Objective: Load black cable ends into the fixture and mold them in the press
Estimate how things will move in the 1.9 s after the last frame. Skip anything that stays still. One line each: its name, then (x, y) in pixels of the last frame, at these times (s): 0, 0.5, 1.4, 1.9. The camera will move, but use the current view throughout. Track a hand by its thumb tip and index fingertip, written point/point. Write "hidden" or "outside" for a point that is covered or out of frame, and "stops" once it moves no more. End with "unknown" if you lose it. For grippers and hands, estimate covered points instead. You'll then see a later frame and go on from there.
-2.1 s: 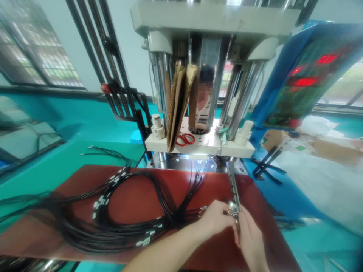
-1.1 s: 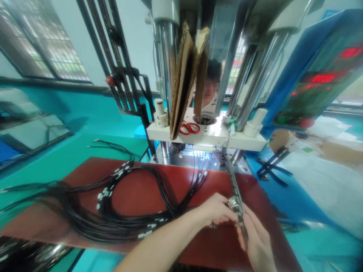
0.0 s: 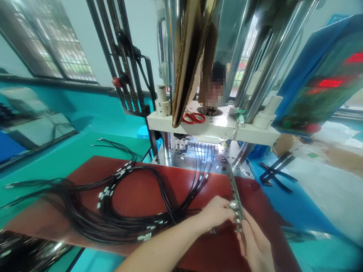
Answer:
handful of small metal connectors: (233, 205) (228, 196) (224, 190) (228, 194)
left hand: (233, 217)/(233, 220) (231, 204)/(225, 205) (225, 195)/(222, 199) (226, 201)/(227, 207)

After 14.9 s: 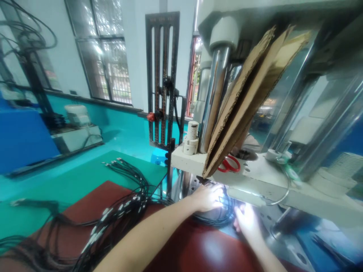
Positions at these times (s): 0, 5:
left hand: (225, 207)/(225, 193) (242, 211)/(242, 195)

